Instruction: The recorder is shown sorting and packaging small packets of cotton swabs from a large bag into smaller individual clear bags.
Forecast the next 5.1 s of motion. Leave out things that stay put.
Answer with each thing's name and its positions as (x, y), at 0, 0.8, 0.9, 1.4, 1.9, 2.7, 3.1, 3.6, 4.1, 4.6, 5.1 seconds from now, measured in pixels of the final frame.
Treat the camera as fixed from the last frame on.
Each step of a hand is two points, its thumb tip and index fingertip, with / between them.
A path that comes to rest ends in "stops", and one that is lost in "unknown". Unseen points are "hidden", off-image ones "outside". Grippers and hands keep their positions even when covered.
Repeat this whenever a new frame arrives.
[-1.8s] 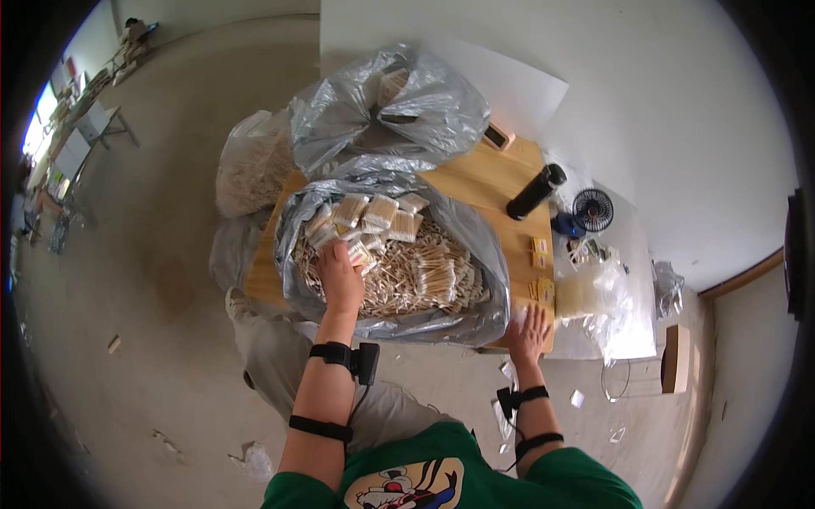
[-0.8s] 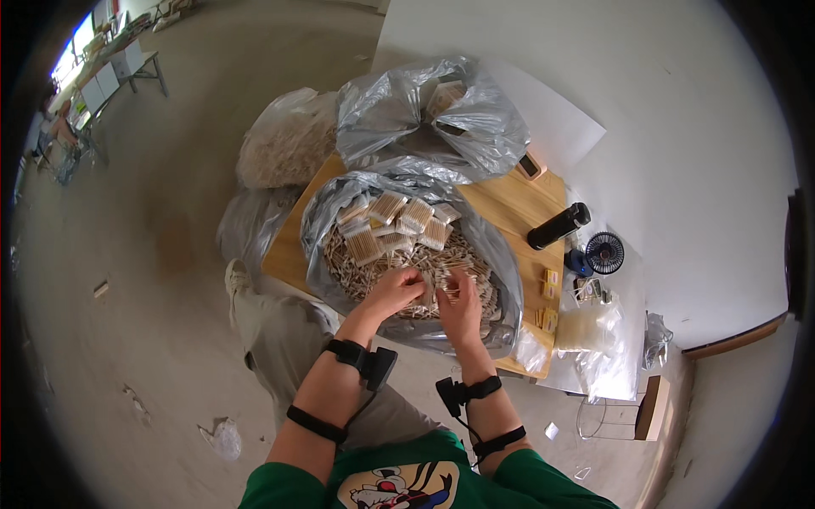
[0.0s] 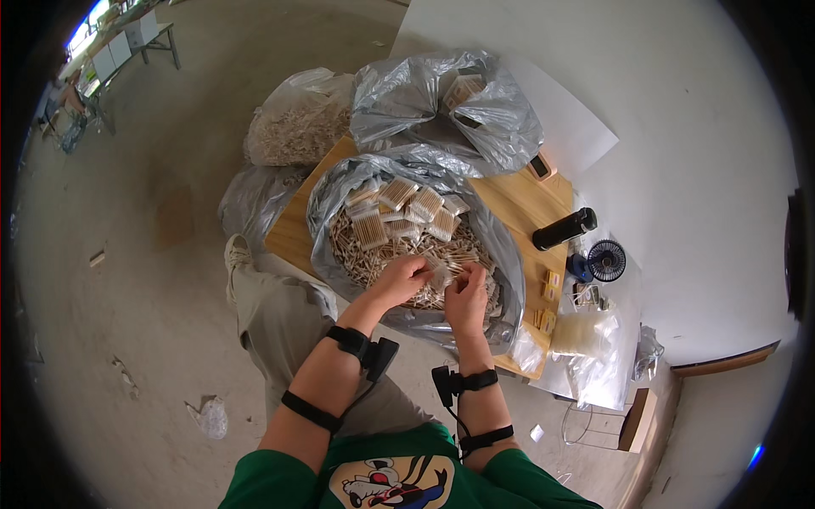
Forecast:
small clear cotton swab packet: (439, 274) (445, 270) (437, 265) (437, 280) (445, 280) (427, 267) (432, 270) (411, 257) (394, 245) (395, 246) (398, 255)
small yellow paper label: hidden hidden hidden hidden hidden hidden hidden hidden (422, 255) (474, 276) (546, 327)
bundle of cotton swabs: hidden hidden hidden hidden hidden hidden hidden (446, 274) (454, 282) (463, 290) (463, 290)
left hand: (435, 276)/(427, 275) (433, 261)/(426, 260) (432, 266)/(424, 260) (433, 266)/(423, 265) (438, 265)/(432, 263) (418, 247)/(415, 250) (420, 249)/(413, 253) (397, 235)/(389, 244) (378, 224)/(372, 238) (375, 225)/(369, 240) (384, 231)/(379, 242)
right hand: (454, 282)/(464, 267) (456, 285)/(463, 272) (462, 282)/(466, 268) (448, 263)/(446, 266) (464, 257)/(460, 265) (455, 253)/(448, 255) (462, 263)/(452, 273) (466, 262)/(460, 272) (431, 258)/(437, 250) (481, 286)/(485, 283) (553, 330)/(554, 330)

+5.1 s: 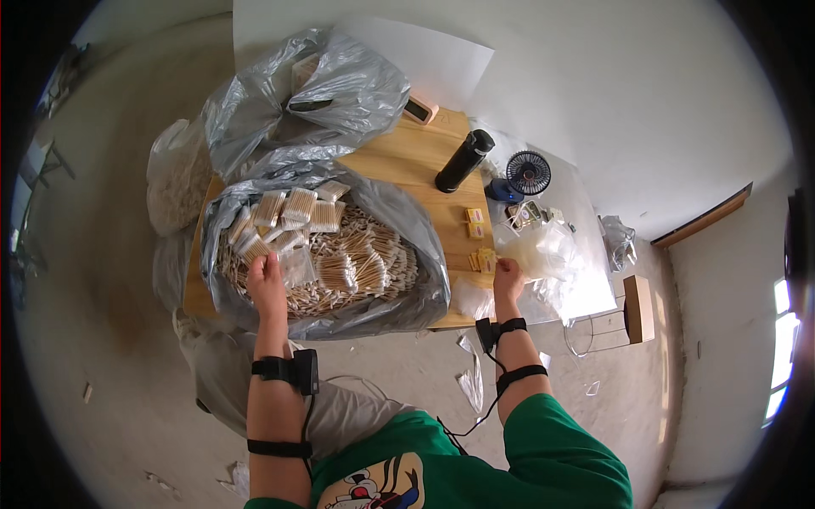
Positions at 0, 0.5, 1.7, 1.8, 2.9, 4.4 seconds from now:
small clear cotton swab packet: (297, 266) (344, 279) hidden hidden hidden hidden
small clear cotton swab packet: (252, 248) (252, 248) (264, 252) (264, 251) (320, 275) (341, 244)
small yellow paper label: hidden hidden hidden hidden (321, 271) (340, 242)
left hand: (272, 251)/(275, 263) (323, 256)/(326, 265) (280, 266)/(250, 242) (279, 265)/(250, 241) (308, 265)/(316, 269) unknown
right hand: (498, 264)/(500, 263) (432, 272)/(435, 260) (453, 302)/(459, 278) (452, 302)/(459, 278) (345, 276)/(347, 265) (352, 254)/(366, 246)

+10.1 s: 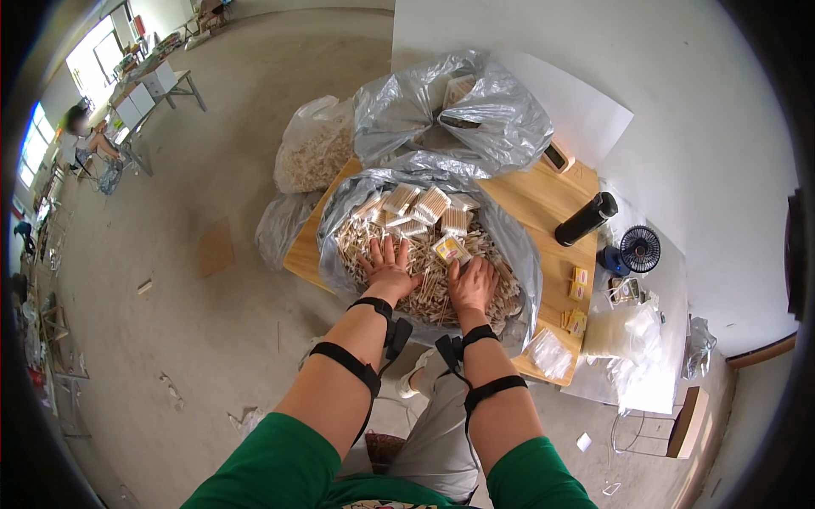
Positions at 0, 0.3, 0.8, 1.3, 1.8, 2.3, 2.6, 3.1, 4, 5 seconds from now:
small clear cotton swab packet: (450, 251) (451, 250) (452, 252) (453, 254) (441, 254) (441, 242) (419, 232) (438, 232) (430, 240) (434, 249)
left hand: (420, 275)/(403, 240) (421, 276)/(403, 240) (421, 275)/(403, 240) (417, 283)/(403, 246) (428, 259)/(420, 257) (449, 256)/(445, 258) (422, 251)/(423, 253) (417, 248)/(421, 253) (432, 263)/(432, 259) (435, 277)/(428, 273)

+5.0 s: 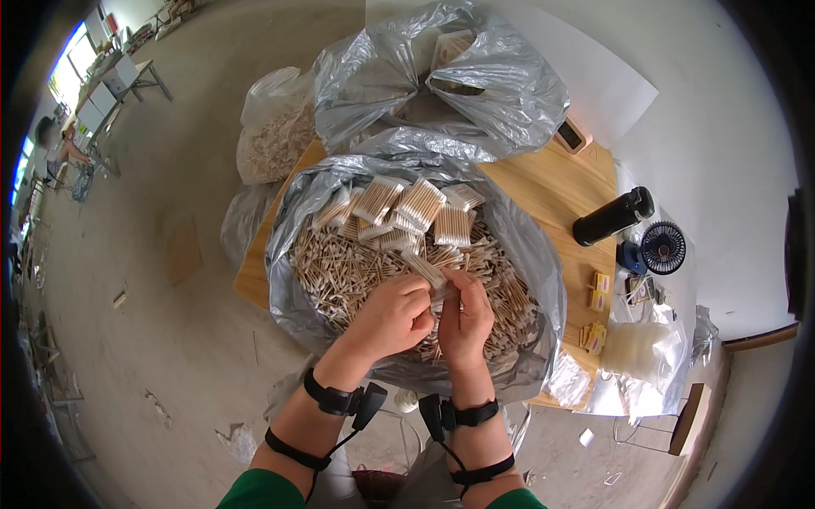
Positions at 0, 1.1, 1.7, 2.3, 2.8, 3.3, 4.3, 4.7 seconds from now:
small clear cotton swab packet: (425, 271) (430, 295) (427, 291) (441, 294) (439, 293) (426, 274) (424, 292) (427, 291)
left hand: (428, 310)/(419, 307) (424, 286)/(416, 283) (416, 279)/(409, 279) (425, 285)/(420, 284) (424, 286)/(419, 285) (404, 266)/(399, 267) (409, 265)/(400, 276) (408, 265)/(398, 274)
right hand: (453, 291)/(450, 271) (445, 287)/(445, 281) (467, 277)/(464, 273) (471, 278)/(469, 276) (463, 281)/(463, 278) (446, 286)/(457, 267) (431, 286)/(438, 272) (465, 274)/(463, 273)

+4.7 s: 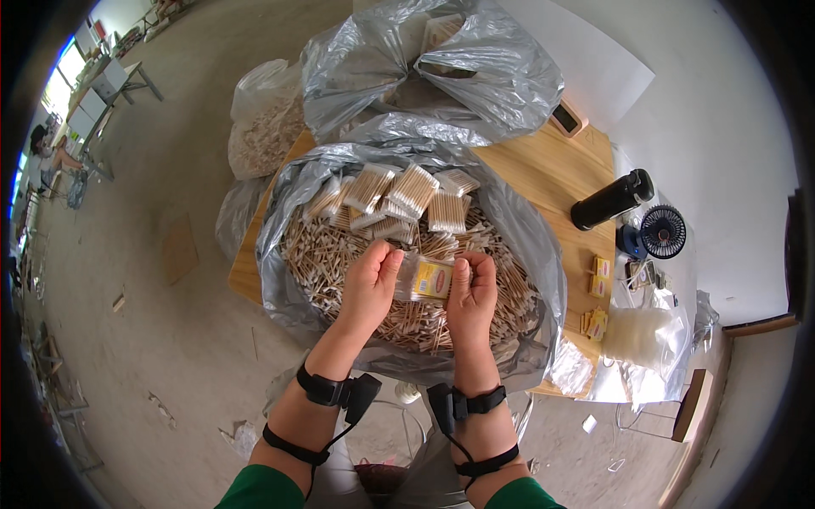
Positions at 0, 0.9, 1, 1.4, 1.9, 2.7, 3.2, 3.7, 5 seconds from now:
small clear cotton swab packet: (422, 279) (360, 247) (351, 246) (347, 253) (409, 285) (570, 367) hidden hidden hidden
small yellow paper label: (432, 280) (404, 273) (403, 274) (399, 279) (574, 331) hidden hidden hidden hidden
stack of small empty clear bags: (569, 366) (569, 366) (569, 366) (569, 366) (569, 366) (569, 366) (563, 364) (552, 359) (579, 369)
left hand: (401, 252)/(391, 263) (321, 222)/(329, 244) (321, 221)/(328, 242) (315, 227)/(318, 254) (370, 269)/(374, 279) (543, 355)/(546, 358) (547, 342)/(550, 321) (541, 346)/(546, 319) (559, 358)/(557, 347)
right hand: (460, 260)/(458, 259) (410, 282)/(421, 263) (404, 284)/(417, 259) (399, 285)/(403, 278) (559, 333)/(581, 319) (589, 316)/(586, 302) (564, 368)/(584, 366) (544, 363)/(553, 359) (586, 376)/(594, 365)

